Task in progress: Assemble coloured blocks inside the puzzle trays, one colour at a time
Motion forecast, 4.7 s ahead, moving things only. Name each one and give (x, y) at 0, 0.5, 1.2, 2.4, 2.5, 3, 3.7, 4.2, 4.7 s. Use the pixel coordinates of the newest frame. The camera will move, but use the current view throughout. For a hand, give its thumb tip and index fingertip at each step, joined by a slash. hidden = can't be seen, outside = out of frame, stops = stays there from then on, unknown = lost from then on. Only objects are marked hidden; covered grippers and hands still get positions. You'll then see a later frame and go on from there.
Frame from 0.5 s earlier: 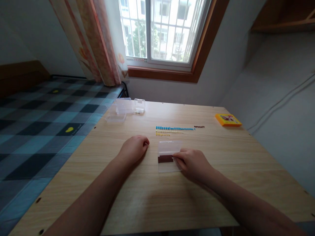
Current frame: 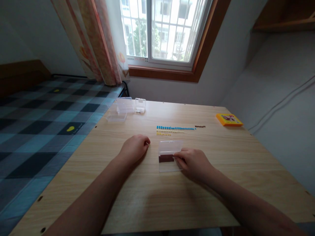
small brown block: (174, 156) (174, 156) (176, 151) (174, 157) (174, 157) (176, 163) (176, 165) (177, 159) (176, 153)
left hand: (147, 145)/(149, 146) (147, 144)/(149, 145) (145, 144)/(147, 146) (175, 162)/(174, 163) (175, 163)/(175, 164) (160, 141)/(160, 143) (162, 146)/(156, 140) (159, 154)/(155, 159) (159, 154)/(157, 159)
right hand: (177, 158)/(174, 160) (177, 158)/(174, 160) (180, 153)/(175, 154) (174, 161)/(173, 161) (174, 161)/(173, 162) (180, 164)/(178, 168) (183, 165)/(178, 168) (181, 161)/(180, 165) (181, 156)/(176, 157)

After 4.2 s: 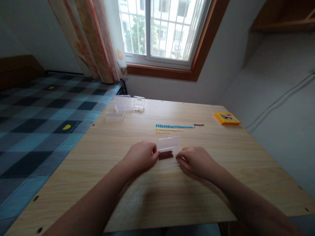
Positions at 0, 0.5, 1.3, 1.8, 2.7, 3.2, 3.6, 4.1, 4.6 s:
small brown block: (177, 157) (175, 151) (174, 151) (173, 152) (173, 150) (173, 150) (173, 150) (173, 150) hidden
small brown block: hidden hidden hidden hidden (194, 124) (194, 123) (191, 120) (177, 155) (174, 157)
left hand: (159, 152)/(154, 158) (159, 152)/(156, 158) (159, 151)/(156, 157) (159, 151)/(156, 157) (156, 135)/(154, 129) (153, 132)/(151, 121) (159, 140)/(161, 136) (161, 142)/(163, 134) (157, 142)/(161, 136)
right hand: (181, 158)/(179, 163) (180, 154)/(175, 155) (179, 155)/(176, 157) (178, 154)/(175, 157) (203, 121)/(200, 120) (195, 123)/(193, 124) (192, 121)/(191, 123) (179, 156)/(178, 159) (181, 153)/(176, 155)

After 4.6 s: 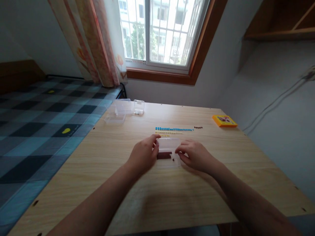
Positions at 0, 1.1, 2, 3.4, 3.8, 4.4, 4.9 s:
left hand: (157, 145)/(161, 138) (158, 148)/(160, 144) (158, 148)/(160, 146) (158, 148)/(160, 147) (161, 147)/(160, 144) (156, 137)/(157, 135) (156, 137)/(157, 135)
right hand: (180, 155)/(176, 157) (180, 160)/(173, 161) (179, 158)/(172, 159) (187, 149)/(180, 150) (210, 127)/(205, 124) (196, 130)/(193, 127) (197, 132)/(195, 131)

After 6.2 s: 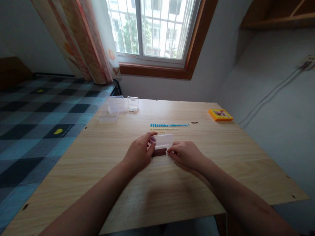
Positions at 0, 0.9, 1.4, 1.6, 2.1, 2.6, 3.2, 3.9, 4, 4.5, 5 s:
left hand: (153, 144)/(158, 135) (153, 144)/(157, 137) (154, 144)/(158, 137) (154, 144)/(158, 137) (153, 144)/(158, 137) (154, 144)/(158, 136) (149, 135)/(152, 127) (148, 134)/(151, 127) (147, 134)/(151, 127) (138, 131)/(143, 125) (139, 138)/(146, 137)
right hand: (171, 153)/(170, 157) (173, 153)/(169, 156) (173, 153)/(170, 156) (172, 153)/(170, 156) (173, 154)/(171, 158) (201, 125)/(197, 123) (194, 126)/(192, 121) (193, 127)/(192, 123) (193, 128)/(193, 125) (194, 130)/(193, 127) (195, 129)/(194, 130)

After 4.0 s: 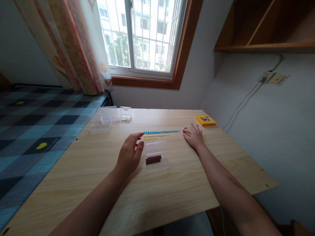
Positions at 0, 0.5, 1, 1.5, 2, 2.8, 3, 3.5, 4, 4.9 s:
small brown block: (184, 131) (185, 133) (184, 134) (181, 137) (160, 166) (163, 165) (164, 165) (163, 162) stops
small brown block: hidden hidden hidden (181, 137) (161, 166) stops
left hand: (142, 141)/(145, 135) (133, 139)/(137, 133) (134, 146)/(140, 144) (135, 148)/(141, 151) (149, 164)/(156, 166) (154, 175)/(154, 175) (151, 175)/(152, 178) (151, 173)/(152, 177) stops
right hand: (184, 134)/(183, 131) (185, 135)/(184, 133) (185, 135)/(184, 135) (182, 138)/(180, 139) (163, 166)/(160, 169) (170, 165)/(164, 168) (169, 165)/(165, 168) (167, 164)/(165, 167) (166, 166)/(166, 168) (169, 163)/(167, 166)

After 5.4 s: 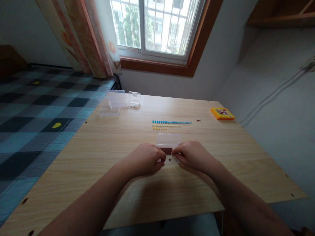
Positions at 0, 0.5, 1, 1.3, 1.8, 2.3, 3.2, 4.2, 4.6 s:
left hand: (159, 162)/(158, 167) (159, 161)/(158, 167) (159, 161)/(159, 167) (159, 161)/(158, 167) (160, 161)/(159, 166) (160, 161)/(159, 166) (159, 161)/(158, 167) (164, 150)/(167, 147) (141, 128)/(148, 122)
right hand: (177, 156)/(174, 160) (178, 154)/(174, 157) (177, 153)/(174, 156) (176, 153)/(173, 156) (178, 160)/(170, 162) (178, 158)/(170, 161) (180, 155)/(172, 158) (210, 122)/(204, 119) (201, 125)/(201, 118)

